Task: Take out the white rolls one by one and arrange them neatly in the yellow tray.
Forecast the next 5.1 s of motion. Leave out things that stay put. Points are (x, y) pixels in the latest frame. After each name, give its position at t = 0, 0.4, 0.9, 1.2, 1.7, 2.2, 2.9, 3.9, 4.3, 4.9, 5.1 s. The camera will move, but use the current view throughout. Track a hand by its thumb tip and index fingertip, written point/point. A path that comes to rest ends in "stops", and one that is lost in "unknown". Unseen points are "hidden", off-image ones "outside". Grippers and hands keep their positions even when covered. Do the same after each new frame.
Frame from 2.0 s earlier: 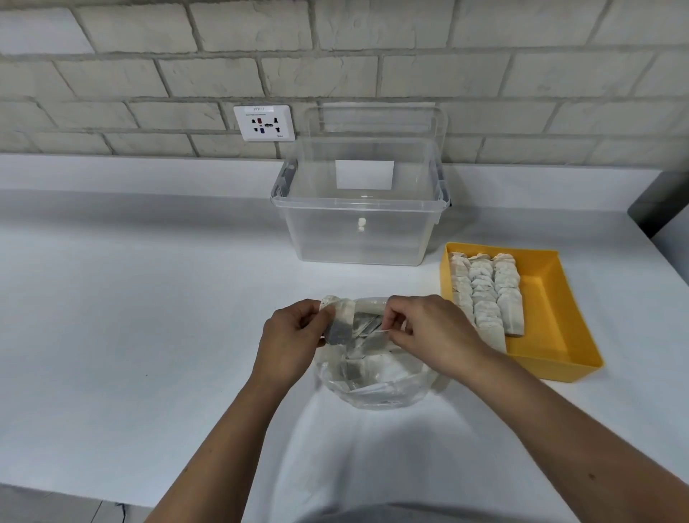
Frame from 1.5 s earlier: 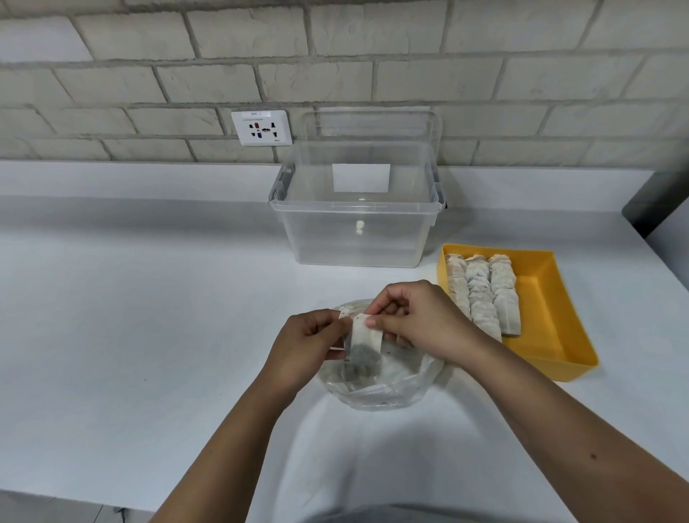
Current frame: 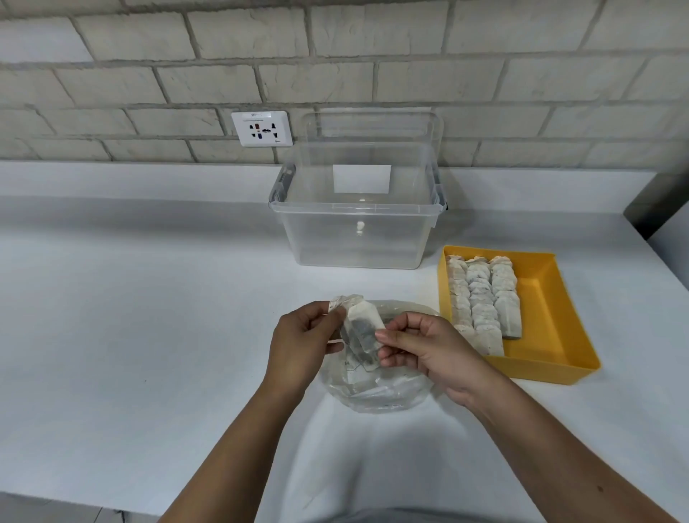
white tea bag roll: hidden hidden hidden (367, 344) (433, 322) (540, 338) (517, 321) hidden hidden (532, 327) (532, 327)
white tea bag roll: (363, 332) (358, 326) (340, 313) (338, 317) (393, 304) (474, 312) (474, 309) (506, 317) (508, 312) (537, 295) (547, 320)
white tea bag roll: (343, 313) (344, 312) (338, 312) (336, 314) (390, 303) (468, 310) (468, 309) (493, 322) (488, 323) (490, 310) (485, 309)
white tea bag roll: (341, 312) (341, 311) (337, 312) (335, 314) (388, 303) (466, 310) (466, 309) (488, 323) (486, 323) (484, 312) (480, 311)
left hand: (339, 311)/(350, 314) (345, 311)/(353, 317) (328, 303)/(338, 305) (326, 302)/(335, 306) (376, 287)/(386, 295) (455, 291)/(464, 301) (456, 293)/(463, 302) (493, 300)/(493, 305) (486, 302)/(491, 309) (477, 300)/(479, 305) (472, 298)/(473, 304)
right hand: (377, 337)/(383, 336) (367, 330)/(371, 331) (371, 348)/(383, 342) (368, 353)/(384, 355) (447, 328)/(449, 312) (543, 326)/(537, 321) (505, 305)/(505, 296) (506, 303)/(506, 304) (511, 294)/(509, 288) (553, 282)/(547, 284) (550, 304)/(550, 306)

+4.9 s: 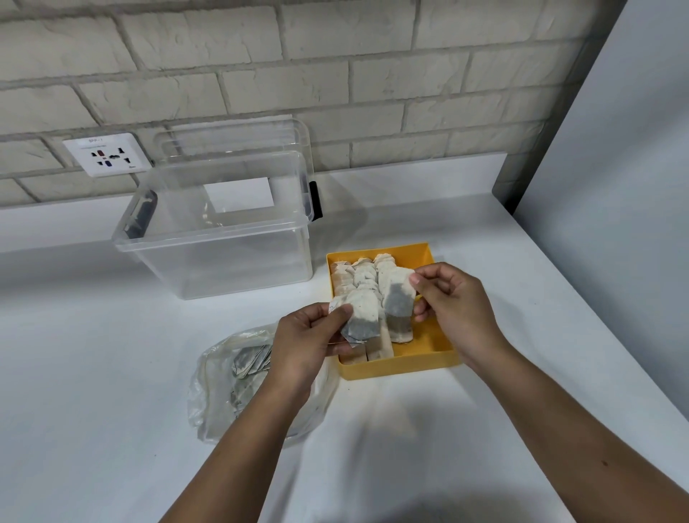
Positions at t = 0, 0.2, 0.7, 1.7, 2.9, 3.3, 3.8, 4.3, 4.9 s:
white tea bag roll: (398, 293) (417, 313) (399, 326) (409, 333) (401, 339) hidden hidden hidden hidden
white tea bag roll: (362, 316) (358, 316) (356, 322) (349, 321) (409, 313) (402, 332) (405, 341) hidden hidden
white tea bag roll: (357, 319) (355, 318) (353, 323) (347, 321) (354, 319) (358, 324) (368, 319) (410, 333) (402, 334)
left hand: (348, 308)/(352, 313) (344, 307)/(349, 312) (343, 313)/(349, 322) (344, 308)/(344, 315) (348, 310)/(353, 316) (355, 315)/(357, 320) (362, 309)/(363, 315) (345, 325)/(336, 308) (331, 328)/(331, 310)
right hand: (414, 277)/(411, 278) (421, 295)/(421, 298) (403, 306)/(407, 309) (410, 322)/(416, 324) (414, 293)/(419, 297) (405, 314)/(411, 314) (382, 327)/(385, 307) (414, 341)/(426, 336) (400, 326)/(411, 309)

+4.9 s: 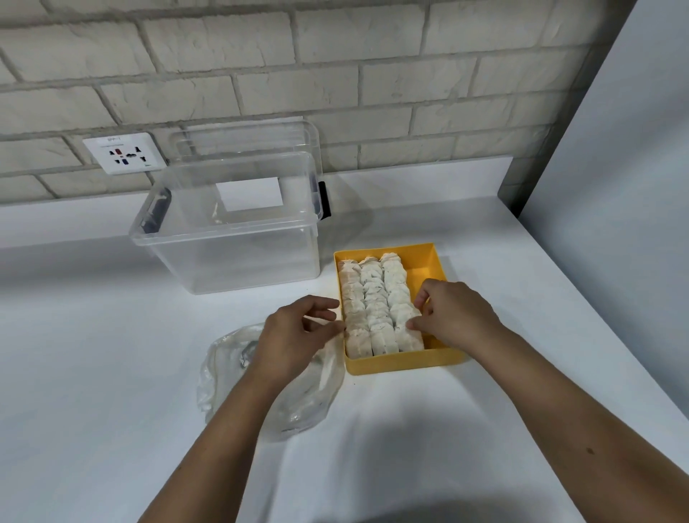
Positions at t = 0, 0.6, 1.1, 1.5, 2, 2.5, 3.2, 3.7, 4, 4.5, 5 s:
clear plastic bag: (269, 380) (255, 399) (215, 413) (133, 460) stops
white tea bag roll: hidden hidden hidden hidden hidden (248, 386) (225, 372) (234, 368) (244, 361) (246, 363) (231, 349)
white tea bag roll: hidden hidden hidden hidden hidden hidden hidden (247, 367) (251, 359) (253, 361) (233, 348)
left hand: (339, 322)/(338, 305) (253, 343)/(240, 359) (221, 342)/(228, 337) (236, 367)/(224, 348) (236, 410)/(243, 376) (221, 387)/(246, 366) (212, 360)/(216, 368) (216, 358)/(229, 365) (218, 350)/(236, 352) (240, 350)/(248, 361) (224, 337)/(232, 347)
right hand: (406, 322)/(417, 306) (280, 377)/(267, 341) (278, 381)/(261, 352) (255, 378)/(248, 369) (243, 415)/(242, 398) (257, 368)/(255, 371) (241, 413)/(243, 406) (254, 351)/(252, 351) (255, 333)/(255, 340) (269, 348)/(273, 349) (252, 397)/(250, 387)

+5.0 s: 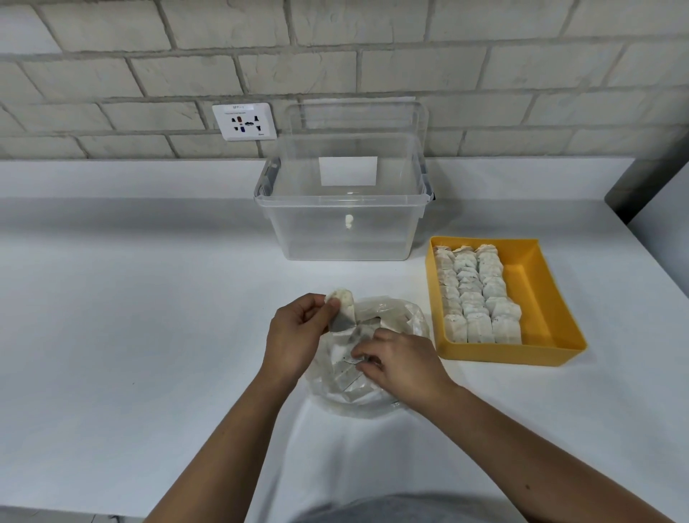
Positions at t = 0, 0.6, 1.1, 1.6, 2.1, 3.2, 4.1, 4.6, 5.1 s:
white tea bag roll: (340, 312) (344, 313) (337, 314) (326, 313) (324, 308) (390, 312) (460, 303) (462, 296) (468, 297)
white tea bag roll: (342, 312) (347, 313) (340, 314) (329, 314) (327, 309) (394, 313) (464, 305) (467, 298) (472, 299)
white tea bag roll: hidden (368, 340) (356, 328) (339, 324) (337, 319) (401, 320) (474, 312) (481, 305) (489, 307)
white tea bag roll: hidden hidden hidden hidden hidden (422, 330) (504, 332) stops
left hand: (336, 300)/(341, 310) (339, 303)/(349, 317) (344, 314)/(351, 319) (326, 310)/(329, 320) (324, 305)/(327, 315) (393, 308)/(394, 320) (463, 292)/(466, 299) (470, 289)/(471, 293) (479, 288)/(483, 291)
right hand: (352, 360)/(348, 351) (375, 323)/(373, 327) (365, 306)/(363, 311) (345, 391)/(331, 365) (342, 384)/(339, 373) (419, 312)/(416, 308) (509, 332)/(502, 315) (504, 289)/(502, 285) (491, 296)/(500, 286)

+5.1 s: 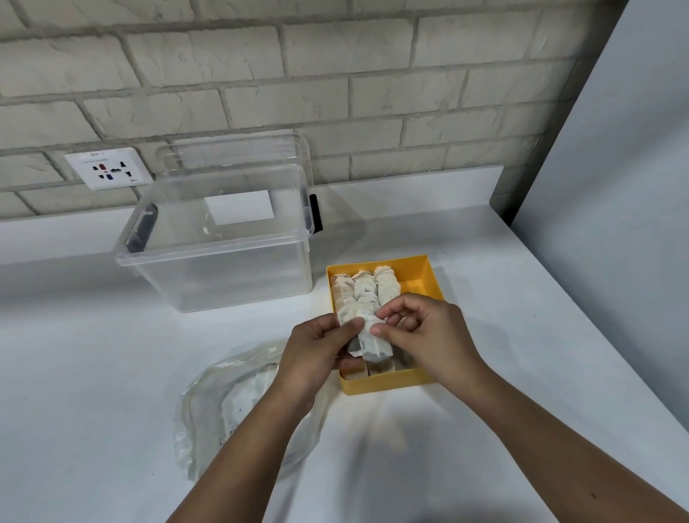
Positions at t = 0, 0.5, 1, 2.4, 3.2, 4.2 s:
white tea bag roll: (353, 331) (359, 327) (365, 334) (363, 325) (369, 326) (371, 324)
white tea bag roll: (356, 333) (362, 332) (368, 336) (373, 319) (416, 315) (409, 276)
white tea bag roll: (374, 339) (379, 339) (388, 335) (412, 277) (411, 272) (411, 272)
left hand: (360, 321)/(367, 322) (366, 323)/(374, 317) (373, 306)/(377, 319) (365, 300)/(369, 313) (372, 304)/(377, 309) (369, 308)/(377, 310)
right hand: (372, 328)/(379, 316) (368, 331)/(380, 315) (378, 326)/(387, 317) (410, 265)/(415, 254) (415, 307)/(422, 302) (394, 273)/(395, 272)

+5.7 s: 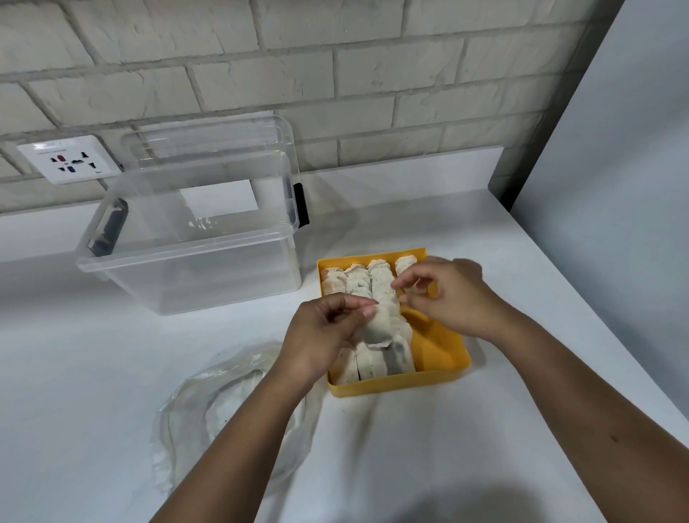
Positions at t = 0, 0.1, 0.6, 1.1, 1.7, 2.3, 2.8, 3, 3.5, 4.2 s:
clear plastic bag: (231, 413) (231, 413) (231, 413) (231, 413) (248, 430) (262, 417) (256, 428) (256, 427) (232, 469) (232, 469)
white tea bag roll: (377, 324) (384, 321) (422, 302) (415, 288) stops
white tea bag roll: hidden hidden hidden hidden hidden hidden (258, 397) (256, 401) (236, 390) (235, 391)
left hand: (372, 310)/(375, 305) (381, 309)/(385, 303) (344, 320)/(340, 296) (351, 324)/(328, 292) (242, 382)/(253, 376) (196, 402)/(228, 349) (196, 414)/(223, 353) (203, 410)/(223, 353) (205, 379)/(216, 367) (221, 382)/(218, 378)
right hand: (396, 297)/(394, 285) (389, 324)/(386, 306) (416, 298)/(423, 295) (412, 273)/(422, 265) (288, 385)/(280, 375) (244, 437)/(254, 370) (253, 409)/(262, 389) (259, 397)/(261, 399) (251, 372)/(245, 380) (238, 378)/(227, 381)

